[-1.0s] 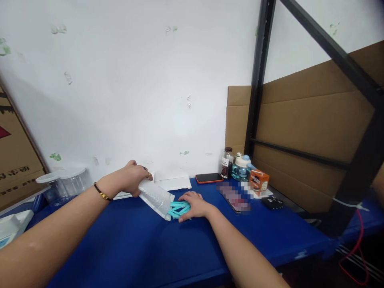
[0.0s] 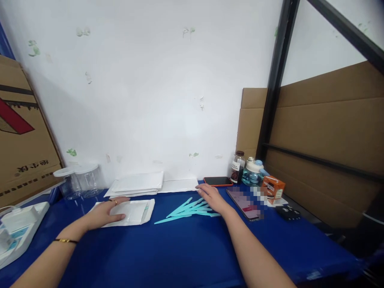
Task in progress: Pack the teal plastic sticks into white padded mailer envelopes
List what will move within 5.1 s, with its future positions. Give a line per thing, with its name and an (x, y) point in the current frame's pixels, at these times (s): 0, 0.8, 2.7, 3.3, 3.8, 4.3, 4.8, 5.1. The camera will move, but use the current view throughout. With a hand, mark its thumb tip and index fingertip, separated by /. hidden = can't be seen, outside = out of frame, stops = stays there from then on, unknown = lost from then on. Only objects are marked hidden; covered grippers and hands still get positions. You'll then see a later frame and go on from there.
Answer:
white bubble mailer: hidden (131, 205) hidden (106, 221) stops
teal plastic stick: hidden hidden hidden hidden hidden (176, 203) (163, 200) (166, 198)
right hand: (199, 193)/(194, 191) (203, 197)/(201, 192) (187, 208)/(184, 197) (193, 193)/(190, 189) (189, 200)/(185, 197) (185, 203)/(186, 203) (203, 194)/(203, 195) (187, 205)/(187, 204)

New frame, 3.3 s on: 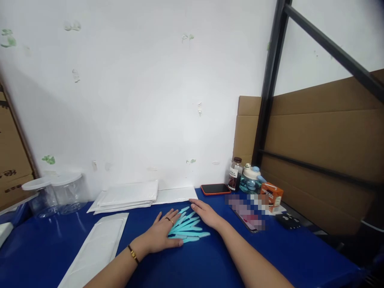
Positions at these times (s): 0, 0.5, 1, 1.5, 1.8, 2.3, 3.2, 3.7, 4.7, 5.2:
teal plastic stick: hidden hidden (176, 218) (160, 213) (163, 212) (163, 212) (163, 212) hidden hidden hidden
teal plastic stick: hidden hidden hidden hidden (176, 222) (167, 214) (166, 214) hidden hidden hidden
left hand: (182, 244)/(184, 215) (178, 234)/(181, 219) (173, 217)/(173, 221) (157, 216)/(160, 213) (168, 222)/(169, 220) (159, 215)/(159, 219) (150, 219)/(151, 220) (172, 223)/(168, 227) (169, 230)/(170, 231) (167, 226)/(168, 230)
right hand: (193, 205)/(189, 200) (188, 212)/(184, 209) (185, 217)/(186, 216) (203, 205)/(202, 206) (186, 218)/(187, 217) (195, 208)/(197, 210) (200, 206)/(202, 208) (190, 224)/(190, 222) (192, 226)/(192, 225) (189, 229)/(190, 226)

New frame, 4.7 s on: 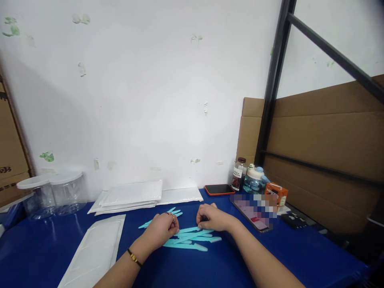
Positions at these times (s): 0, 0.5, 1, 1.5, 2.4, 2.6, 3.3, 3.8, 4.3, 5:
teal plastic stick: hidden hidden hidden hidden (200, 241) (200, 241) (200, 241) (200, 241) (189, 222) (178, 224)
teal plastic stick: hidden hidden hidden hidden hidden hidden (188, 225) (169, 215) hidden hidden
teal plastic stick: hidden hidden hidden hidden (180, 218) (165, 217) hidden hidden hidden hidden
teal plastic stick: (186, 230) (185, 230) (183, 225) (172, 221) hidden hidden hidden hidden hidden hidden
left hand: (177, 230)/(177, 232) (174, 227)/(175, 230) (171, 226)/(172, 228) (175, 229)/(175, 224) (170, 218)/(168, 220) (162, 219)/(161, 220) (181, 226)/(181, 230) (166, 219)/(167, 217) (184, 223)/(182, 228) (181, 245)/(180, 237)
right hand: (200, 227)/(200, 225) (197, 229)/(198, 226) (198, 222)/(199, 220) (203, 222)/(204, 221) (196, 217)/(195, 220) (205, 210)/(206, 214) (201, 226)/(202, 224) (212, 236)/(211, 226) (202, 225)/(203, 223) (199, 252)/(200, 246)

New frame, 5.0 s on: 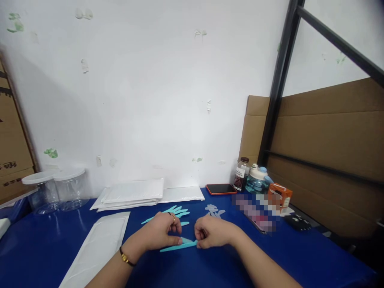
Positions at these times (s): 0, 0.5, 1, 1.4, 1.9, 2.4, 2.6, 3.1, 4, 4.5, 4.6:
teal plastic stick: (170, 240) (170, 240) (170, 240) (177, 239) (177, 222) (179, 227) (179, 226) (182, 229) (182, 258) stops
teal plastic stick: (182, 246) (169, 212) (168, 213) hidden hidden hidden hidden hidden hidden (172, 220) (172, 215)
teal plastic stick: (181, 223) (172, 225) stops
clear plastic cap: (186, 240) (186, 240) (186, 240) (188, 240) (210, 209) (206, 218) (199, 219) (192, 228) (201, 252) stops
clear plastic cap: hidden hidden hidden hidden hidden hidden hidden hidden (208, 223) (201, 229) (201, 229)
left hand: (182, 244)/(180, 236) (166, 215)/(165, 221) (166, 218)/(167, 220) (176, 241)/(175, 240) (172, 222)/(170, 224) (176, 231)/(175, 234) (177, 229)/(174, 231) (182, 232)/(179, 234) (170, 222)/(172, 225) (170, 222)/(171, 222) (172, 218)/(171, 220)
right hand: (200, 251)/(200, 245) (212, 215)/(214, 213) (199, 219)/(199, 221) (191, 242)/(191, 234) (212, 208)/(212, 211) (211, 229)/(210, 229) (201, 221)/(201, 223) (197, 229)/(194, 231) (217, 226)/(213, 226) (208, 232)/(205, 230) (207, 232)/(205, 230)

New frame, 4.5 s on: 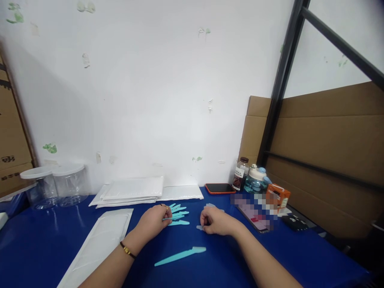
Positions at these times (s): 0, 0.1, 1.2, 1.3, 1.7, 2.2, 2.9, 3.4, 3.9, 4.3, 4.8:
teal plastic stick: (171, 218) (172, 213) (182, 216) (184, 218) (185, 237) (175, 243) stops
teal plastic stick: (174, 223) (174, 223) hidden hidden hidden (174, 222) (177, 220) (182, 230) (181, 233) stops
teal plastic stick: hidden hidden hidden hidden hidden hidden hidden hidden (170, 209) (177, 208) (182, 214)
clear plastic cap: (200, 227) (200, 227) (194, 212) (191, 215) (191, 234) (192, 242) stops
clear plastic cap: hidden hidden hidden hidden hidden (197, 212) (193, 217) (194, 229) (197, 231) stops
clear plastic cap: hidden hidden hidden hidden hidden hidden hidden hidden (206, 210) (200, 204) (194, 213)
left hand: (170, 220)/(170, 220) (171, 216)/(170, 218) (181, 216)/(178, 230) (182, 217)/(181, 232) (185, 235)/(183, 239) (171, 223)/(170, 225) (173, 221)/(172, 223) (179, 226)/(177, 226) (169, 214)/(167, 219) (173, 207)/(172, 213) (178, 214)/(177, 221)
right hand: (207, 230)/(204, 228) (206, 231)/(204, 228) (198, 211)/(195, 214) (195, 215)/(192, 218) (208, 206)/(203, 207) (203, 214)/(196, 212) (196, 216)/(194, 218) (195, 221)/(191, 223) (213, 217)/(210, 218) (201, 205)/(200, 207) (196, 214)/(193, 216)

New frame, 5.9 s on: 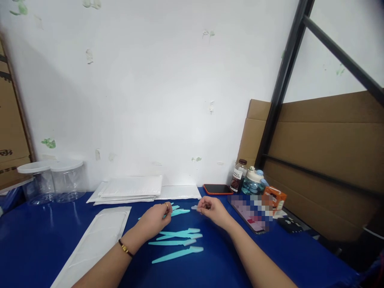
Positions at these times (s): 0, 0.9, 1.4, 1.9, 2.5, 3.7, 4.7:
teal plastic stick: (175, 211) (175, 213) (176, 213) (179, 224) (178, 230) stops
teal plastic stick: hidden hidden hidden hidden (166, 212) (180, 225) (177, 233)
clear plastic cap: (195, 208) (191, 209) (192, 206) (191, 222) (192, 230) hidden hidden
left hand: (169, 214)/(170, 217) (172, 212)/(170, 217) (174, 211)/(171, 217) (177, 221)/(175, 226) (162, 217)/(162, 217) (178, 223)/(179, 226) (162, 222)/(165, 221)
right hand: (198, 209)/(199, 209) (196, 212)/(194, 208) (197, 208)/(195, 204) (195, 214)/(194, 209) (217, 216)/(215, 217) (196, 211)/(193, 210) (203, 214)/(203, 209)

